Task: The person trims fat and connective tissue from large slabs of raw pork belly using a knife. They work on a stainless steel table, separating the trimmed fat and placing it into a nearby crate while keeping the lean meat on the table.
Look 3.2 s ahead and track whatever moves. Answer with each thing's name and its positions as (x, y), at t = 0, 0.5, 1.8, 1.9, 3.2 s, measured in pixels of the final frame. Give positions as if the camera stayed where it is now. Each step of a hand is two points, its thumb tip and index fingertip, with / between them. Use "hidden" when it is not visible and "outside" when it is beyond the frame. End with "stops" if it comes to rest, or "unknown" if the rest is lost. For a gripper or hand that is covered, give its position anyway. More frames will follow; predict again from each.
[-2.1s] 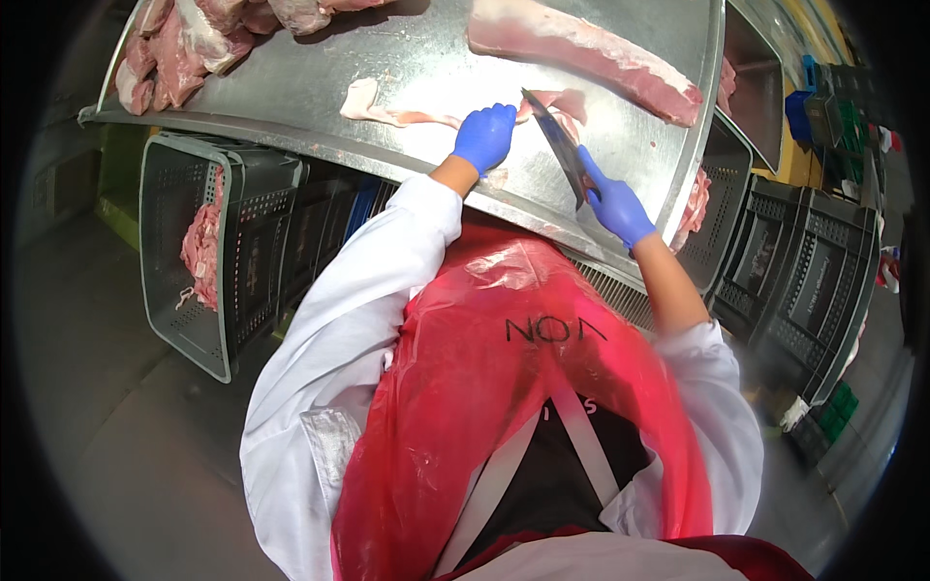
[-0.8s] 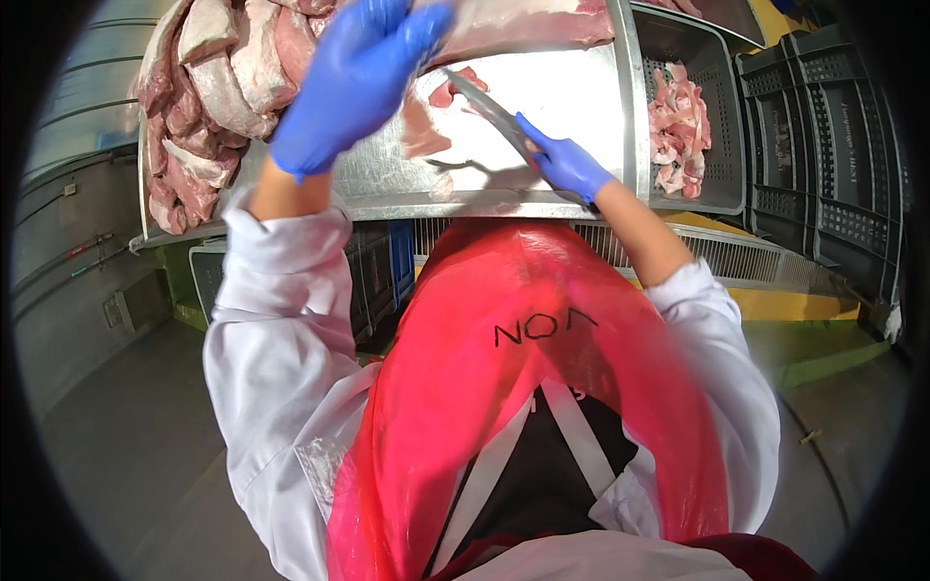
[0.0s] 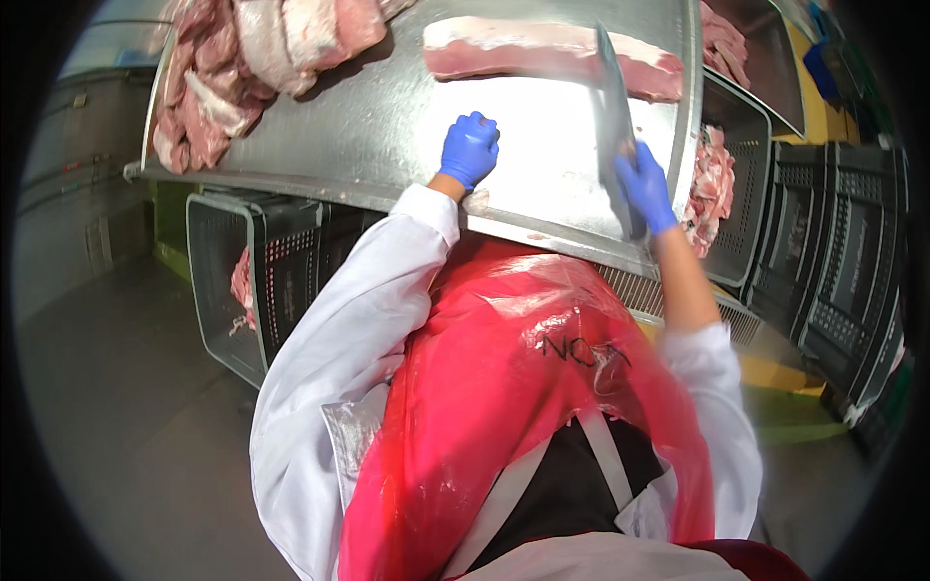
large butcher knife: (619, 123) (463, 11) (640, 187) (647, 200) (631, 111)
long pork loin: (552, 54) (565, 60) (537, 90) (545, 91) (513, 103)
small pink meat scraps: (482, 134) (243, 229) hidden hidden hidden
left hand: (490, 142)/(490, 136) (233, 211)/(224, 211) (544, 86)/(533, 67) (564, 84)/(550, 63) (613, 77)/(610, 83)
right hand: (614, 155)/(623, 139) (465, 29)/(479, 21) (638, 220)/(647, 177) (647, 225)/(660, 183) (632, 128)/(642, 93)

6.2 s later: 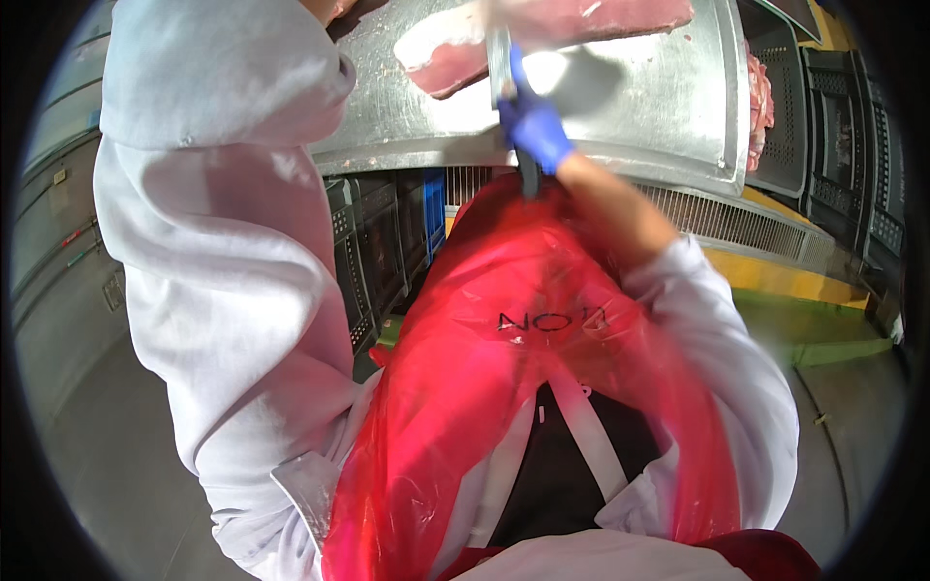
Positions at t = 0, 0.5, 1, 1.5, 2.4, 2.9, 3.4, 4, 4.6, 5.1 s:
large butcher knife: (504, 80) (482, 68) (447, 43) (411, 119) (505, 121) (494, 114) (531, 100) (809, 43) (670, 8) (715, 132)
long pork loin: (545, 23) (545, 23) (545, 23) (545, 23) (545, 23) (545, 23) (545, 23) (557, 11) (546, 36) (553, 40)
wide white fat strip: hidden outside outside outside (547, 75) (544, 72) (579, 71) (762, 99) hidden hidden
small pink meat trimming: hidden hidden hidden hidden (409, 135) (351, 132) (244, 296) hidden hidden hidden
right hand: (502, 97)/(515, 47) (478, 82)/(493, 39) (439, 59)/(446, 28) (416, 133)/(404, 89) (542, 128)/(503, 99) (549, 115)/(491, 102) (571, 100)/(527, 81) (809, 64)/(820, 32) (667, 16)/outside (721, 169)/(721, 117)

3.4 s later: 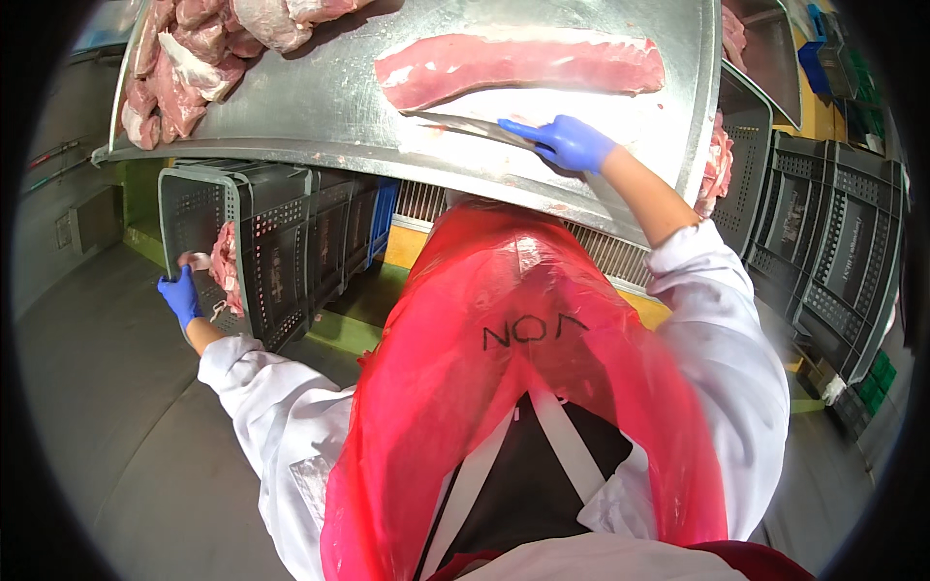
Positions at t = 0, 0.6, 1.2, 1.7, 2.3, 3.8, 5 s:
large butcher knife: (501, 134) (783, 129) (656, 75) (663, 195) (655, 60) (598, 74) (540, 90)
long pork loin: (520, 65) (548, 60) (533, 78) (538, 81) (549, 90) (522, 86) (522, 86)
wide white fat strip: (552, 116) (721, 171) hidden hidden hidden hidden hidden
pale sinew strip: hidden hidden hidden hidden hidden (619, 38) (553, 30)
left hand: (181, 262)/(165, 273) (494, 62)/(479, 12) (522, 107)/(517, 54) (571, 81)/(555, 43) (628, 52)/(616, 55) (672, 43)/(664, 40) outside
right hand: (538, 141)/(503, 116) (777, 148)/(799, 121) (651, 82)/(670, 62) (660, 229)/(672, 182) (652, 81)/(668, 54) (588, 87)/(614, 65) (532, 105)/(562, 73)

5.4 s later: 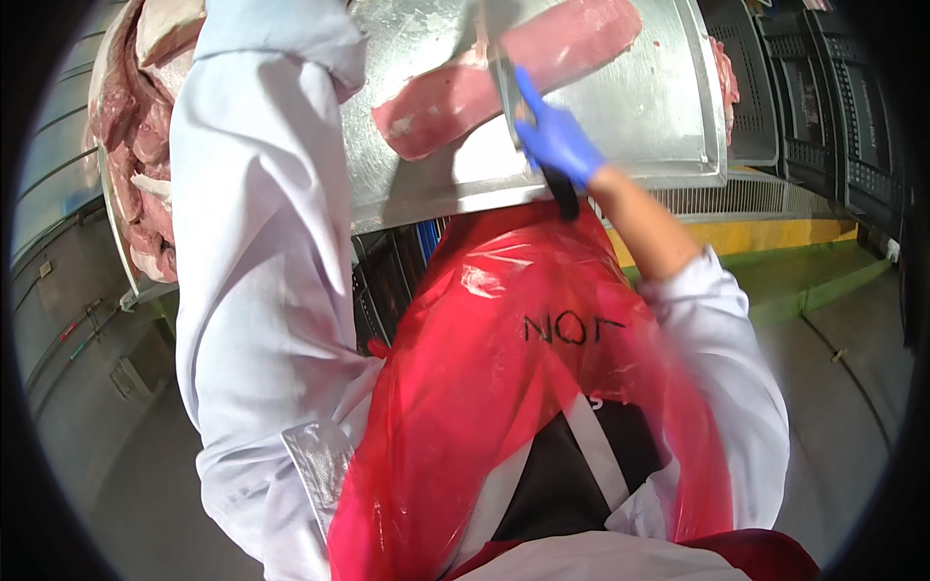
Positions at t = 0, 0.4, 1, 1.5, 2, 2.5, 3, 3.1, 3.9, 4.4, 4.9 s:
large butcher knife: (514, 105) (555, 69) (501, 46) (524, 156) (466, 180) (512, 147) (486, 158) (511, 168) (391, 104) (302, 293) (617, 32)
long pork loin: (501, 80) (501, 80) (516, 73) (513, 61) stops
pale sinew strip: (482, 26) (410, 63) (370, 60) hidden hidden hidden hidden hidden hidden hidden hidden
thin pink trimming strip: hidden hidden (486, 65) (456, 78) (315, 150) (259, 362) hidden hidden hidden hidden hidden
left hand: outside (369, 40)/(359, 11) (468, 50)/(476, 42) (435, 43)/(438, 32) (229, 183)/(225, 141) (248, 428)/(228, 429) (276, 365)/(254, 363) (280, 360)/(257, 359) (395, 241)/(358, 243) (459, 336)/(425, 356) (470, 109)/(429, 66)
right hand: (526, 143)/(527, 93) (555, 90)/(565, 42) (516, 63)/(504, 24) (544, 158)/(512, 117) (500, 190)/(458, 165) (533, 152)/(501, 125) (527, 168)/(491, 139) (532, 171)/(496, 144) (442, 126)/(386, 93) (328, 271)/(297, 273) (639, 84)/(636, 68)

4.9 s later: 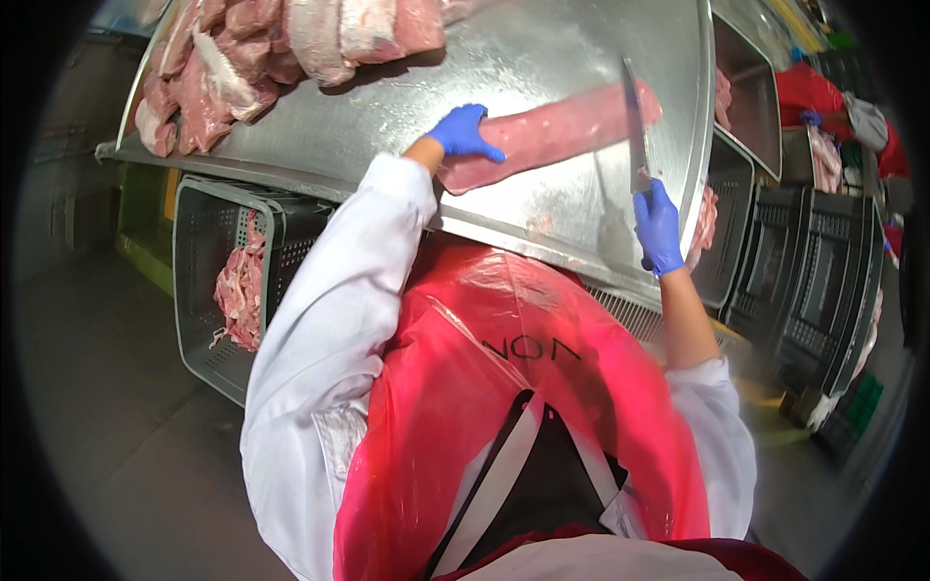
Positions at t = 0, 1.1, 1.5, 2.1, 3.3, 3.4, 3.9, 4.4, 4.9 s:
large butcher knife: (638, 153) (622, 255) (663, 264) (676, 243) (642, 261) (648, 262) (700, 269) (694, 267) (683, 269)
long pork loin: (549, 132) (602, 121) (603, 115) (721, 79) hidden hidden hidden hidden hidden
short lean pork loin portion: hidden (519, 153) (755, 97) hidden hidden hidden hidden hidden hidden
fat-covered pork loin: hidden hidden hidden hidden outside outside (634, 129) (558, 132) (526, 117)
left hand: (499, 155)/(487, 106) (501, 140)/(516, 137) (656, 114)/(644, 66) (703, 35)/(701, 36) (542, 28)/(488, 15) (559, 43)/(515, 21) (604, 153)/(610, 99) (584, 83)/(570, 67) (562, 46)/(539, 15)
right hand: (634, 197)/(637, 185) (620, 295)/(625, 293) (659, 304)/(663, 294) (673, 276)/(675, 268) (636, 301)/(638, 292) (641, 298)/(642, 291) (678, 300)/(679, 295) (676, 296)/(676, 291) (669, 303)/(672, 295)

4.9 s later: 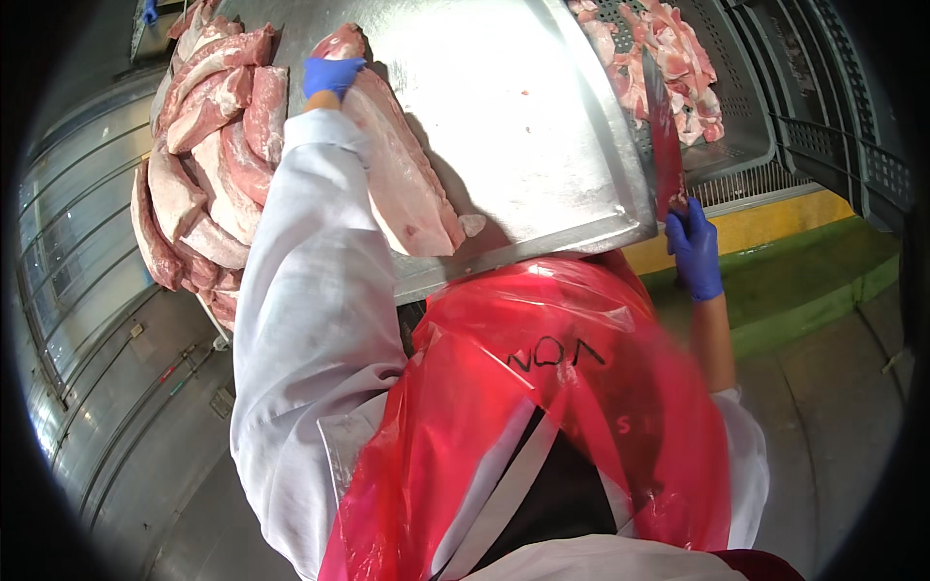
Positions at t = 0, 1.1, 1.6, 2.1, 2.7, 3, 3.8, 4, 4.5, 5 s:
large butcher knife: (667, 157) hidden (427, 84) (450, 130) (492, 308) (618, 212) (534, 125) (448, 146) (382, 225) (434, 275)
fat-covered pork loin: (392, 153) (389, 140) (387, 153) (399, 163) (406, 176) (371, 154) (374, 166) stops
long red meat strip: hidden hidden hidden hidden hidden hidden (303, 196) (338, 272) (335, 261) (326, 298)
left hand: (359, 61)/(322, 60) (365, 48)/(332, 33) (412, 150)/(367, 114) (414, 142)/(363, 119) (406, 112)/(357, 102) (381, 130)/(353, 114) (261, 181)/(262, 175) (296, 258)/(299, 255) (370, 232)/(366, 226) (322, 297)/(323, 290)
right hand: (670, 218)/(671, 202) (378, 33)/(374, 11) (421, 90)/(412, 51) (448, 152)/(444, 109) (526, 333)/(510, 286) (620, 266)/(636, 202) (550, 155)/(530, 95) (479, 169)/(450, 120) (399, 229)/(371, 201) (428, 273)/(401, 257)

